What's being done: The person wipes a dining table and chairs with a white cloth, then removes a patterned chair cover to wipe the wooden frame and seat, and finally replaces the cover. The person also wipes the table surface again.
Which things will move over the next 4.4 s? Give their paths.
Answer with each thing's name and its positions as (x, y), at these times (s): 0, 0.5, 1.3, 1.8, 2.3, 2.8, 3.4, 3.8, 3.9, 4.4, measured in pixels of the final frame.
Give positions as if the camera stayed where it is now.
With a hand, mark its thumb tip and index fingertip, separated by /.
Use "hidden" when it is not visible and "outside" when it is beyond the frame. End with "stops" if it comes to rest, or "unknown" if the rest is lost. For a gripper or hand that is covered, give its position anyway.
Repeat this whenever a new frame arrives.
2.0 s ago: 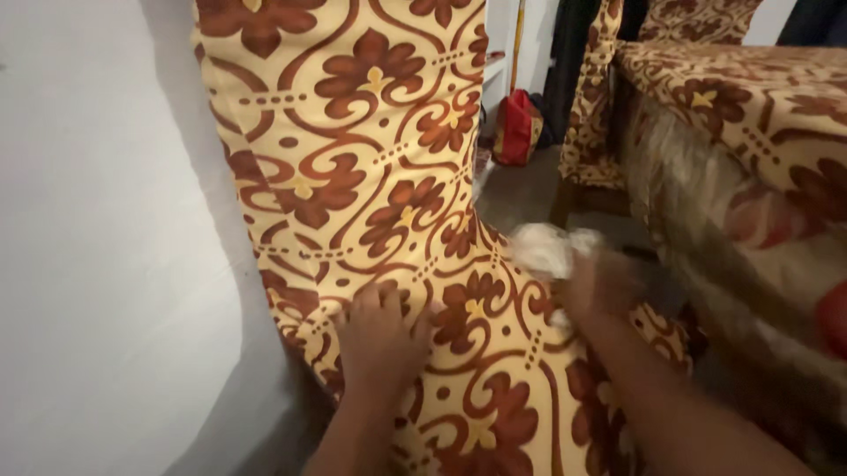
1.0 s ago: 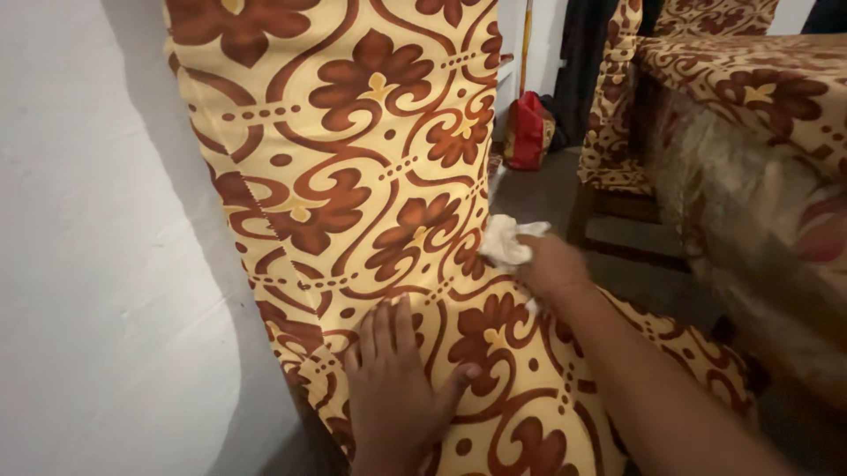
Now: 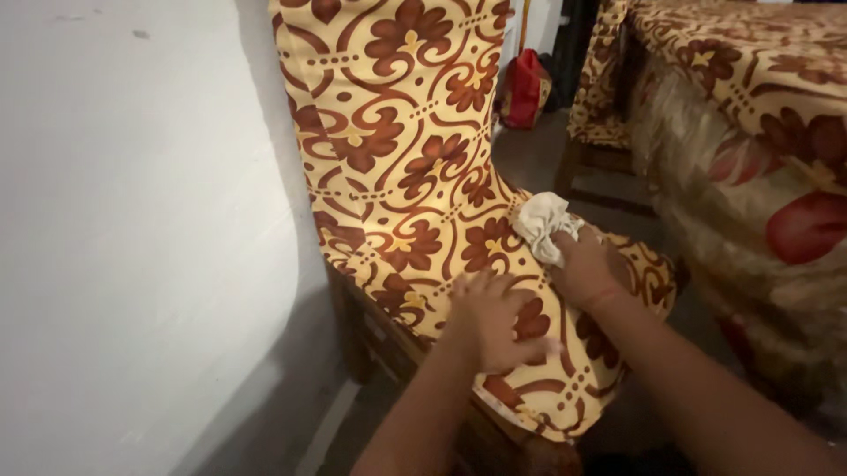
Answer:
white cloth: (544, 226) (526, 250) (629, 265) (549, 295) (567, 263) (572, 270) (564, 268) (553, 270) (552, 271) (535, 265)
floral patterned chair cover: (430, 192) (430, 192) (430, 192) (430, 192) (430, 192) (430, 192) (464, 207) (449, 193) (446, 189) (435, 160)
left hand: (549, 340)/(522, 293) (508, 269)/(496, 245) (501, 265)/(485, 234) (507, 269)/(495, 242) (523, 272)/(515, 260) (557, 447)/(581, 358) (582, 474)/(567, 442) (547, 339)/(541, 354) (530, 318)/(534, 334) (497, 261)/(479, 262)
right hand: (549, 272)/(553, 239) (541, 295)/(534, 250) (629, 274)/(656, 240) (560, 339)/(551, 283) (591, 285)/(593, 244) (592, 306)/(591, 257) (585, 307)/(579, 266) (574, 307)/(568, 266) (573, 305)/(567, 264) (536, 308)/(531, 248)

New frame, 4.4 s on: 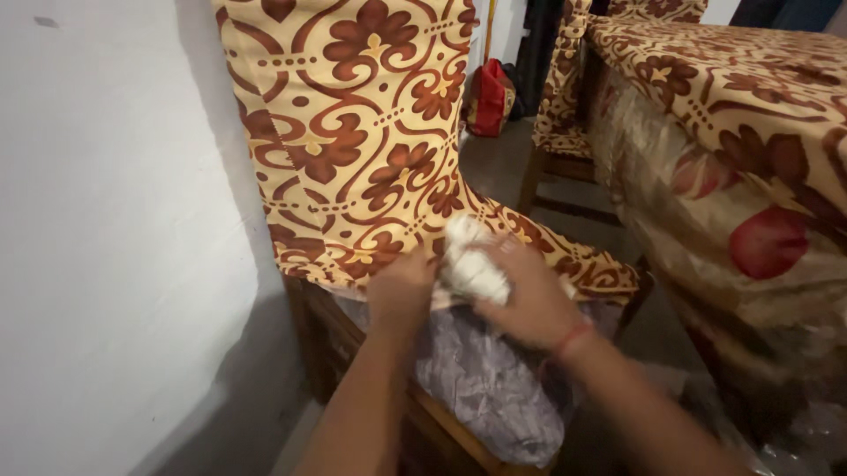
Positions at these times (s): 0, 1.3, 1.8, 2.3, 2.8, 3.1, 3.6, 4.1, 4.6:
white cloth: (472, 262) (468, 318) (544, 258) (454, 267) (532, 213) (475, 195) (408, 257) (410, 284) (458, 312)
floral patterned chair cover: (377, 165) (370, 142) (369, 136) (359, 135) (374, 128) (376, 126) (360, 133) (361, 132) (365, 149)
left hand: (440, 261)/(423, 264) (382, 227)/(364, 207) (429, 241)/(433, 226) (417, 247)/(424, 238) (410, 229)/(426, 214) (426, 226)/(421, 201) (391, 220)/(412, 230) (403, 243)/(406, 256) (413, 310)/(410, 290)
right hand: (476, 303)/(468, 246) (482, 305)/(474, 277) (557, 278)/(553, 249) (472, 319)/(448, 277) (523, 228)/(540, 203) (448, 221)/(460, 192) (393, 309)/(385, 265) (407, 337)/(391, 294) (471, 353)/(472, 300)

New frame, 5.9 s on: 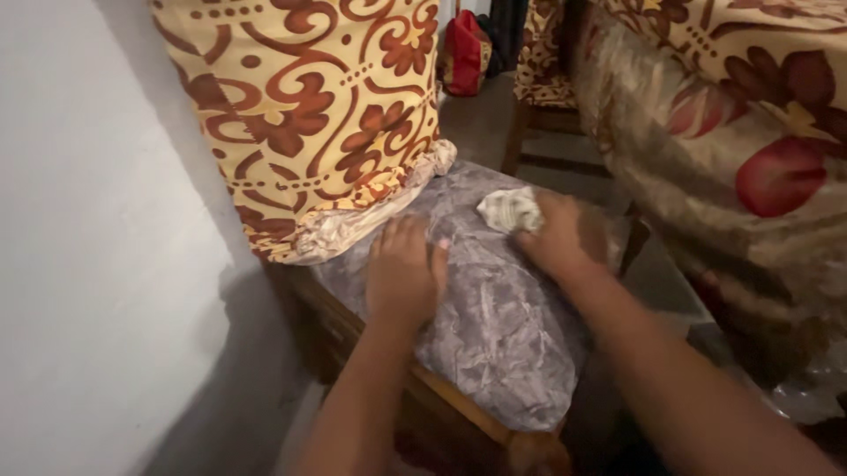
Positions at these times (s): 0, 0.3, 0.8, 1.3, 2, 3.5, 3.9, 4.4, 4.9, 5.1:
white cloth: (510, 210) (459, 292) (580, 190) (486, 213) (451, 240) (315, 319) (276, 271) (399, 403) (349, 357) (358, 345)
left hand: (448, 248)/(426, 222) (438, 228)/(424, 219) (447, 238)/(419, 212) (445, 238)/(421, 209) (416, 223)/(416, 220) (361, 334)/(299, 328) (304, 288)/(266, 288) (453, 448)/(372, 434) (371, 331)/(326, 342) (376, 321)/(342, 331)
right hand: (508, 230)/(518, 195) (470, 340)/(466, 283) (579, 208)/(599, 184) (485, 244)/(488, 208) (471, 276)/(461, 226) (342, 276)/(337, 266) (339, 281)/(316, 255) (334, 303)/(324, 286) (411, 346)/(383, 313) (437, 344)/(403, 310)

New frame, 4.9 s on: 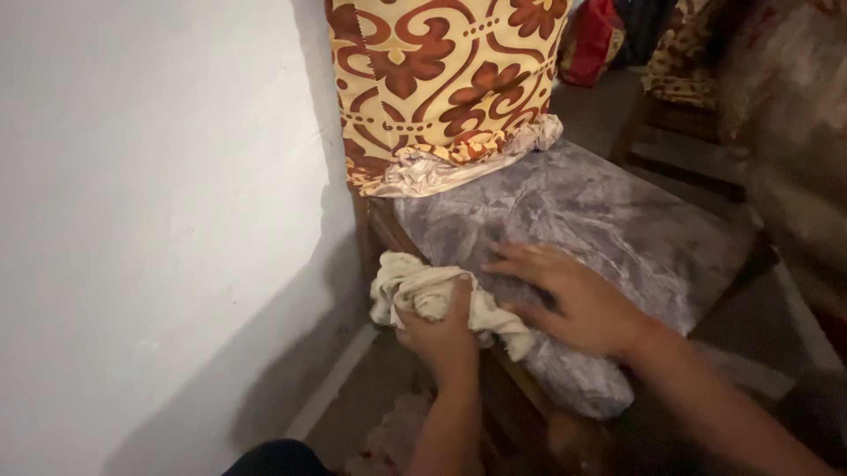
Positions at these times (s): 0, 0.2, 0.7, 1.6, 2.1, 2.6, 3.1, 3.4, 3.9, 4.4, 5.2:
white cloth: (437, 299) (445, 292) (446, 270) (397, 266) (421, 235) (458, 190) (525, 221) (619, 254) (506, 272) (591, 326) (692, 342)
left hand: (464, 281)/(418, 280) (469, 274)/(432, 277) (482, 263)/(444, 258) (406, 254)/(418, 258) (441, 232)/(440, 232) (486, 214)/(459, 178) (546, 315)/(516, 184) (531, 324)/(515, 237) (489, 314)/(496, 273) (406, 316)/(420, 232) (468, 336)/(509, 304)
right hand: (503, 300)/(483, 264) (528, 307)/(502, 267) (538, 269)/(548, 229) (482, 276)/(509, 218) (510, 263)/(539, 224) (533, 224)/(545, 196) (524, 238)/(548, 190) (594, 273)/(643, 224) (481, 320)/(477, 272) (553, 353)/(565, 335) (624, 349)/(718, 350)

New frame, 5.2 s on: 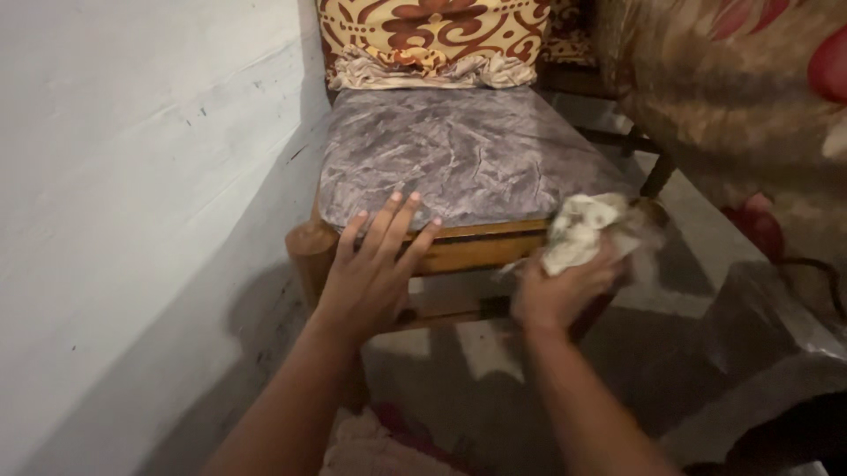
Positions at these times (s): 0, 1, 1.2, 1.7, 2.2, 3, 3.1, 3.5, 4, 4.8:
white cloth: (580, 233) (480, 294) (463, 304) (428, 327) (430, 350) (678, 234) (675, 242) (652, 276) (600, 332) (653, 218)
wooden chair with grey cushioned seat: (457, 165) (457, 165) (467, 158) (442, 180) (436, 167) stops
left hand: (398, 266)/(430, 221) (423, 265)/(451, 222) (418, 268)/(449, 227) (336, 277)/(365, 240) (398, 265)/(401, 218) (659, 243)/(634, 223) (689, 244)/(639, 220) (726, 253)/(650, 237) (705, 247)/(646, 220) (684, 244)/(651, 187)
right hand: (532, 256)/(598, 233) (396, 323)/(402, 298) (463, 325)/(477, 289) (435, 348)/(443, 311) (437, 358)/(439, 311) (685, 257)/(658, 245) (686, 253)/(649, 243) (624, 303)/(644, 262) (610, 317)/(604, 293) (630, 256)/(657, 231)

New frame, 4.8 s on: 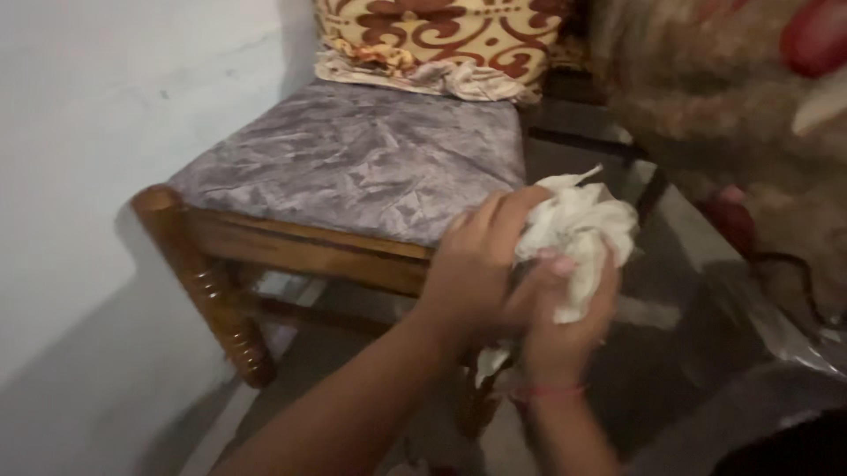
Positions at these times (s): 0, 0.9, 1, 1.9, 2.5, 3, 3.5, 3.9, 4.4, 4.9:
white cloth: (577, 238) (538, 233) (539, 229) (569, 278) (559, 343) (567, 353) (608, 346) (535, 397) (541, 391) (623, 294)
left hand: (568, 265)/(546, 202) (525, 208)/(511, 201) (528, 208)/(512, 200) (591, 358)/(551, 254) (612, 345)/(569, 265) (547, 393)/(514, 293) (512, 339)/(515, 336) (509, 338)/(503, 315) (500, 337)/(498, 319) (502, 296)/(498, 304)
right hand: (551, 278)/(583, 252) (525, 228)/(536, 199) (526, 230)/(537, 202) (547, 318)/(554, 288) (532, 331)/(543, 316) (521, 366)/(512, 344) (609, 355)/(577, 326) (555, 373)/(517, 359) (547, 387)/(512, 366) (621, 299)/(618, 269)

